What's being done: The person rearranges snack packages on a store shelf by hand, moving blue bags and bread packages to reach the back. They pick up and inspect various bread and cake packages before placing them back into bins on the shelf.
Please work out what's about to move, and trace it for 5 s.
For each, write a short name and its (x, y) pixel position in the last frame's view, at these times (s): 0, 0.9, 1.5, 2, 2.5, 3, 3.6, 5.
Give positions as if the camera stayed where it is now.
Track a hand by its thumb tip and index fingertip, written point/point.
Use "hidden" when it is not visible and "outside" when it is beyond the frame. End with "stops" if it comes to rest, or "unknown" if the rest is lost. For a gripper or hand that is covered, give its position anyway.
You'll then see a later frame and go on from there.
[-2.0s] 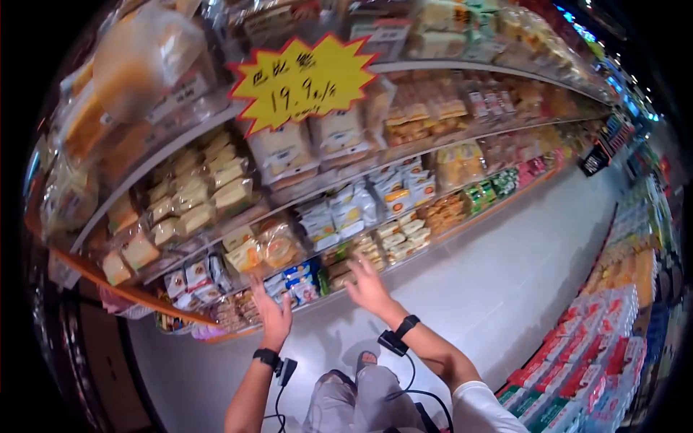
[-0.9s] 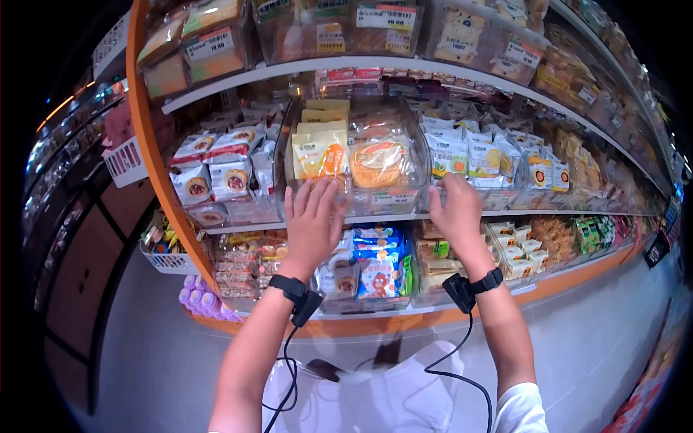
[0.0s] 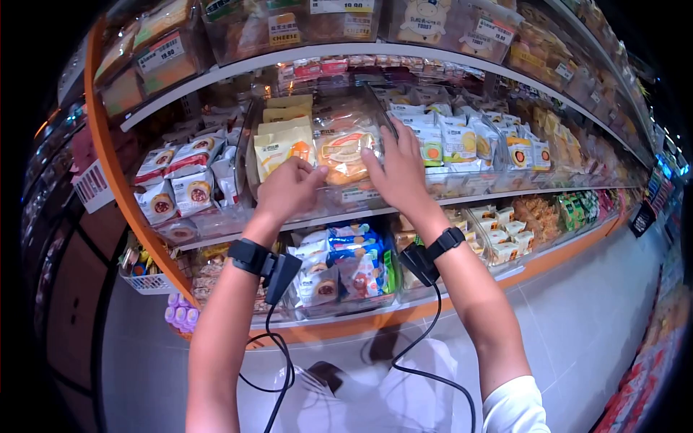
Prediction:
left hand: (323, 169)/(309, 178) (313, 171)/(300, 161) (361, 164)/(340, 128) (364, 166)/(340, 128) (365, 168)/(340, 130) (402, 163)/(393, 125) (412, 145)/(403, 121) (408, 161)/(402, 147)
right hand: (366, 155)/(386, 128) (371, 163)/(379, 128) (375, 175)/(376, 144) (388, 163)/(388, 152) (397, 154)/(404, 144) (417, 159)/(434, 126) (435, 152)/(443, 123) (422, 245)/(421, 220)

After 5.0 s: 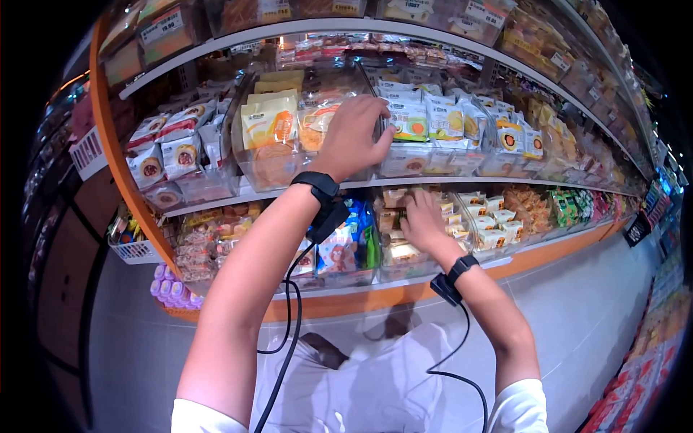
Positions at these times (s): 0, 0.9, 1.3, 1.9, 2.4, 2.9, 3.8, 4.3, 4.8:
bread package with green label: (390, 221) (405, 205) (410, 217) (395, 267) (385, 315) (395, 297) (398, 280) (389, 292) (397, 288)
left hand: (389, 130)/(383, 116) (390, 225)/(393, 206) (388, 207)/(376, 187) (362, 248)/(361, 259) (358, 302)/(358, 314) (365, 286)/(350, 300) (378, 290)/(386, 257) (366, 280)/(384, 267) (381, 285)/(378, 261)
right hand: (404, 222)/(404, 197) (417, 208)/(414, 188) (416, 228)/(422, 206) (434, 248)/(410, 256) (416, 296)/(400, 295) (437, 285)/(425, 282) (405, 293)/(410, 290) (382, 313)/(415, 261) (388, 312)/(392, 269)

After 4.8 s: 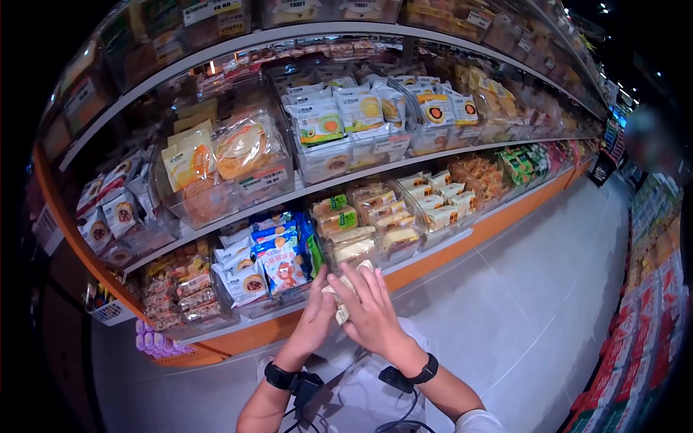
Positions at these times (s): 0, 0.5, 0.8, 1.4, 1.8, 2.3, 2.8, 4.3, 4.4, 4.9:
bread package with green label: (345, 292) (362, 289) (355, 279) (347, 224) (347, 221) stops
left hand: (327, 293)/(323, 269) (314, 291)/(317, 267) (317, 286)/(319, 275) (323, 224)/(316, 215) (325, 210)/(322, 212) (329, 211)/(325, 205) (326, 220)/(317, 217) (357, 215)/(350, 198) (351, 206)/(346, 195) (349, 229)/(343, 223)
right hand: (344, 319)/(331, 277) (367, 310)/(365, 254) (374, 290)/(371, 244) (364, 221)/(371, 205) (360, 218)/(371, 192) (362, 218)/(366, 197) (377, 207)/(379, 188) (363, 254)/(375, 230) (365, 252)/(376, 230) (363, 248)/(375, 221)

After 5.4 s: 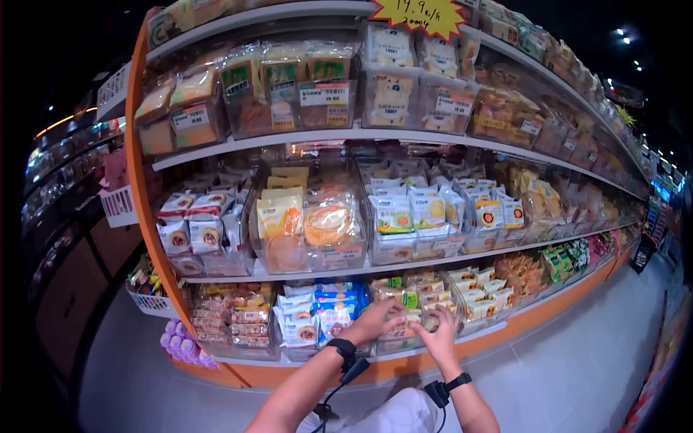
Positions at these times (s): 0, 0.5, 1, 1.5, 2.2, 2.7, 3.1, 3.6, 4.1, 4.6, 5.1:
tiger-skin cake package with red label: (405, 326) (401, 325) (398, 324) (397, 322) (401, 309) (396, 307) (396, 310) (398, 317) (398, 324) (430, 252) (607, 41)
left hand: (405, 319)/(401, 309) (399, 315)/(404, 311) (394, 308)/(401, 307) (388, 301)/(394, 300) (384, 297)/(390, 305) (377, 295)/(381, 304) (380, 298)/(382, 307) (385, 303)/(385, 313) (389, 309)/(384, 320) (415, 213)/(419, 233) unknown
right hand: (412, 327)/(429, 314) (408, 333)/(427, 313) (409, 330)/(427, 318) (400, 330)/(427, 298) (417, 304)/(409, 314) (425, 302)/(409, 318) (424, 306)/(407, 315) (424, 308)/(410, 315) (424, 314)/(413, 319) (467, 213)/(456, 232) unknown

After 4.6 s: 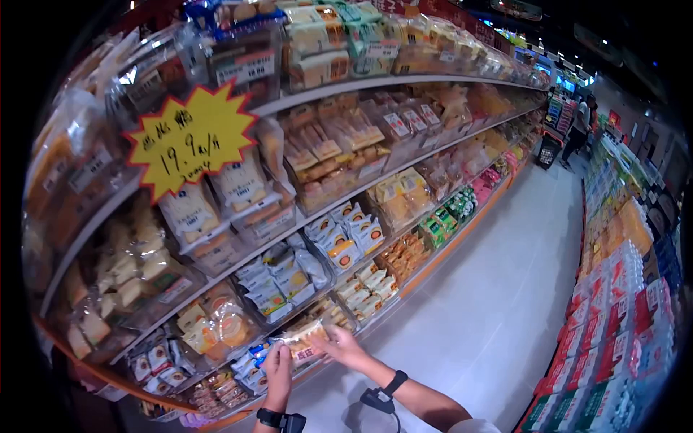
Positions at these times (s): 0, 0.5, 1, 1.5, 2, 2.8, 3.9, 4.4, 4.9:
tiger-skin cake package with red label: (304, 342) (422, 370) (520, 325) (530, 319) (538, 312) (528, 181) (507, 76) stops
left hand: (283, 348)/(291, 354) (366, 402)/(370, 383) (543, 351)/(511, 318) (535, 340)/(505, 316) (538, 323)/(518, 312) (529, 177)/(516, 170) (509, 82)/(506, 68) (503, 84)/(511, 77) (497, 81)/(502, 73)
right hand: (313, 337)/(313, 335) (491, 321)/(449, 367) (547, 344)/(511, 305) (567, 328)/(535, 302) (567, 315)/(540, 301) (543, 184)/(530, 173) (515, 83)/(514, 69) (511, 84)/(516, 77) (509, 79)/(517, 73)

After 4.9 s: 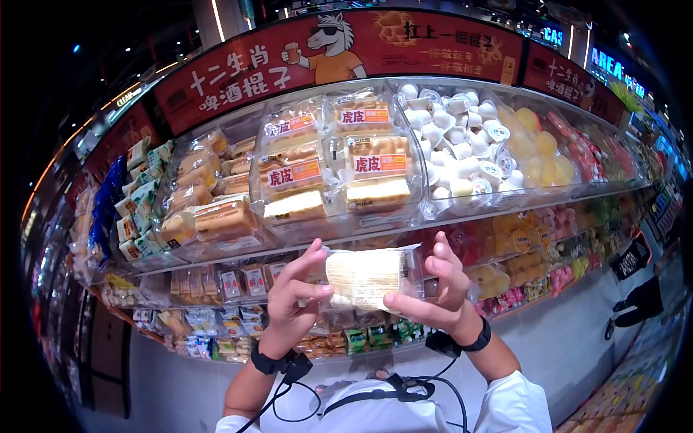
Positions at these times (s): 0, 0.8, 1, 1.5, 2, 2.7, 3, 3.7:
tiger-skin cake package with red label: (365, 278) (354, 300) (339, 281) (300, 104) (293, 118) (285, 123) stops
left hand: (330, 293)/(330, 291) (330, 280)/(320, 276) (310, 267)/(309, 257) (257, 110)/(261, 101) (252, 128)/(247, 116) (261, 145)/(235, 113) (266, 183)/(252, 157) (277, 197)/(265, 168)
right hand: (390, 290)/(386, 301) (365, 331)/(347, 354) (367, 304)/(358, 298) (321, 117)/(328, 84) (310, 125)/(312, 94) (304, 129)/(307, 86) (304, 142)/(302, 98) (314, 169)/(305, 139)

